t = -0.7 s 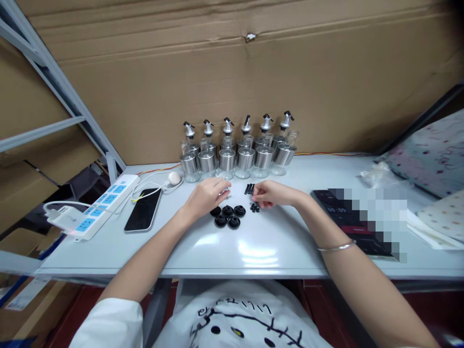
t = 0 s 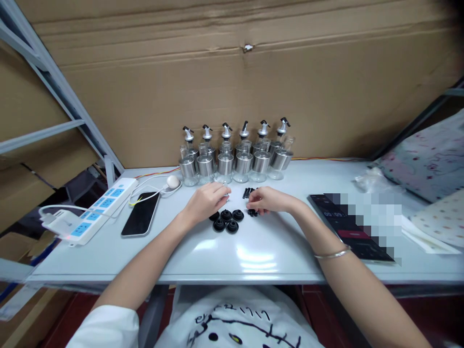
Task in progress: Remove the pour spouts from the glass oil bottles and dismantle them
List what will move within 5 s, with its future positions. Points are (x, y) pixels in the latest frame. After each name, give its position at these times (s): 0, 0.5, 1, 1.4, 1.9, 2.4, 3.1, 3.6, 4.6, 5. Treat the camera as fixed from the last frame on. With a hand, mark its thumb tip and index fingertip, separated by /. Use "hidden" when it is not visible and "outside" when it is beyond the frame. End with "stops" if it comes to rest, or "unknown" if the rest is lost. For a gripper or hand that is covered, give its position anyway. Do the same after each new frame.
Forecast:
left hand: (228, 196)/(229, 195) (228, 196)/(229, 195) (229, 197)/(229, 196) (229, 197)/(229, 195) (229, 197)/(230, 196) (229, 197)/(230, 196) (236, 201)/(232, 198) (236, 201)/(240, 185) (235, 199)/(234, 187) (235, 200)/(230, 187)
right hand: (246, 208)/(254, 210) (246, 209)/(253, 209) (247, 210)/(252, 212) (249, 214)/(252, 212) (246, 214)/(251, 210) (251, 222)/(252, 209) (235, 187)/(230, 196) (234, 199)/(232, 191) (235, 185)/(236, 192) (232, 190)/(233, 191)

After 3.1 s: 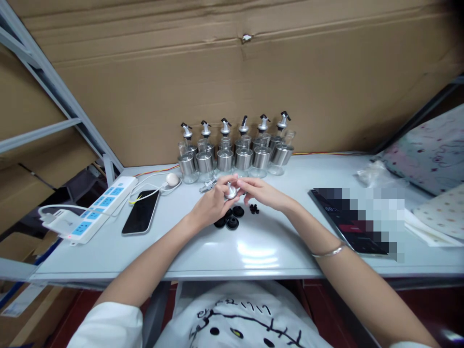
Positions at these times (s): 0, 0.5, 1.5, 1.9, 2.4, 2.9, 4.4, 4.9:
silver pour spout body: (231, 191) (233, 192) (230, 189) (227, 189) (226, 192) (222, 187) (234, 192) (233, 183)
black rubber stopper: hidden hidden hidden hidden hidden (230, 189) (243, 190) (242, 182)
left hand: (236, 197)/(232, 195) (236, 197)/(240, 181) (235, 196)/(234, 183) (235, 196)/(230, 183) (237, 198)/(232, 187) (231, 193)/(225, 184) (241, 195)/(236, 185) (243, 187)/(235, 179)
right hand: (235, 184)/(230, 192) (234, 196)/(232, 187) (235, 182)/(237, 188) (232, 187)/(233, 188) (231, 191)/(233, 190) (229, 193)/(228, 189) (236, 194)/(238, 191) (239, 190)/(241, 186)

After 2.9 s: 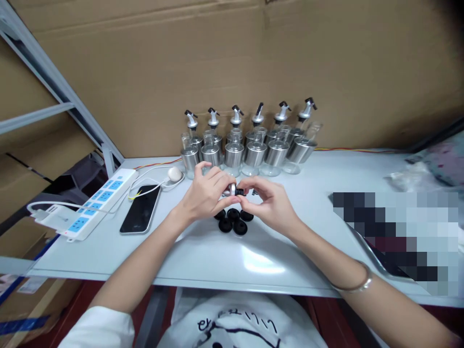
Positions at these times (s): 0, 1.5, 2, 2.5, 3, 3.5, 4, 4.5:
silver pour spout body: (230, 189) (244, 195) (244, 185) (235, 174) (189, 158) (212, 191) (210, 188) (213, 185)
black rubber stopper: (240, 191) (250, 182) (254, 177) (250, 174) (270, 170) (243, 198) (241, 205) (240, 205)
left hand: (241, 198)/(233, 185) (253, 200)/(247, 187) (258, 192)/(247, 180) (248, 177)/(241, 169) (201, 158)/(199, 155) (218, 199)/(219, 187) (213, 195)/(215, 185) (216, 216)/(218, 206)
right hand: (239, 196)/(237, 192) (246, 197)/(249, 194) (251, 194)/(254, 189) (250, 181)/(248, 183) (269, 175)/(265, 177) (247, 201)/(237, 199) (251, 202)/(237, 203) (248, 221)/(244, 209)

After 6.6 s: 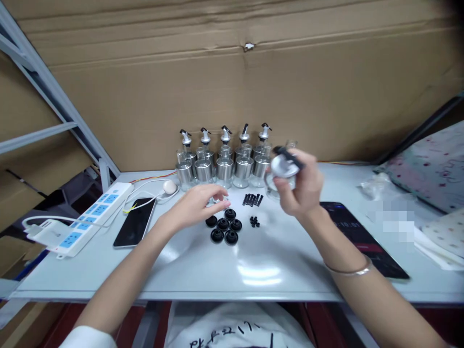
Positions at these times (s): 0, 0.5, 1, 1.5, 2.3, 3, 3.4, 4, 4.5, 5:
glass oil bottle with steel sleeve: (278, 181) (259, 197) (253, 208) (250, 212) (253, 206) (273, 197) (287, 178) (282, 167) stops
silver pour spout with stopper: (284, 166) (248, 188) (235, 206) (233, 205) (230, 202) (197, 177) (212, 190) (214, 193) (226, 208) (223, 206)
black spout lever: (288, 156) (240, 183) (229, 207) (225, 203) (222, 204) (189, 177) (207, 188) (209, 190) (221, 200) (226, 196)
left hand: (229, 203)/(228, 201) (225, 203)/(218, 181) (232, 208)/(228, 203) (229, 204)/(221, 205) (227, 205)/(215, 205) (193, 179)/(185, 189) (211, 191)/(199, 200) (213, 192)/(203, 201) (225, 204)/(222, 210) (234, 215)/(220, 215)
right hand: (272, 178)/(278, 154) (247, 199)/(243, 186) (236, 217)/(231, 202) (228, 218)/(230, 203) (228, 217)/(231, 201) (256, 174)/(261, 167) (289, 157)/(300, 148) (278, 177)/(296, 156) (231, 200)/(226, 189) (228, 203)/(233, 204)

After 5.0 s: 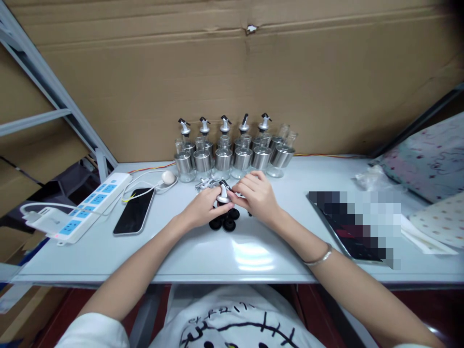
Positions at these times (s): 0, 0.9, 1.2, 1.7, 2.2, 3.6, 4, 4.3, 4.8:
silver pour spout with stopper: (223, 195) (227, 205) (229, 211) (235, 207) (234, 204) (216, 187) stops
black spout lever: (225, 186) (227, 195) (229, 200) (237, 195) (236, 194) (257, 188) (255, 189) (253, 186) (256, 190)
left hand: (233, 204)/(219, 204) (243, 211)/(228, 228) (246, 229)/(227, 235) (246, 219)/(242, 220) (245, 215)/(240, 219) (230, 192)/(225, 192) stops
right hand: (227, 192)/(232, 193) (234, 200)/(223, 192) (235, 212)/(223, 197) (237, 206)/(230, 192) (236, 202)/(231, 198) (258, 182)/(257, 191) (255, 186)/(254, 191) (253, 189)/(252, 186) (255, 188)/(254, 183)

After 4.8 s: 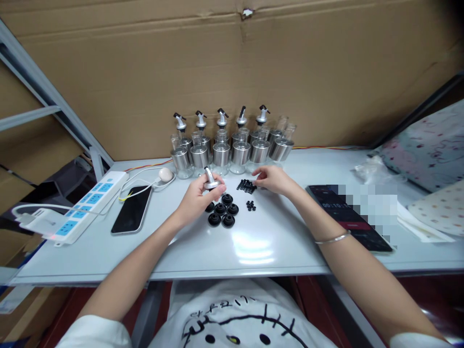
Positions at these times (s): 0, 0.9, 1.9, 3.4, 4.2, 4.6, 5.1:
silver pour spout with stopper: (211, 181) (223, 198) (223, 195) (227, 194) (221, 185) (222, 188) (223, 189)
small black spout plug: (207, 168) (230, 188) hidden hidden (245, 185) (248, 192) (249, 196)
left hand: (225, 186)/(221, 186) (229, 212)/(229, 199) (231, 198)/(228, 196) (232, 191)/(230, 201) (223, 189)/(225, 187) (224, 192)/(226, 190) (224, 193)/(226, 190)
right hand: (254, 182)/(252, 177) (232, 185)/(229, 188) (228, 196)/(234, 201) (233, 188)/(235, 197) (242, 183)/(246, 191) (248, 192)/(252, 198) (248, 196)/(252, 200)

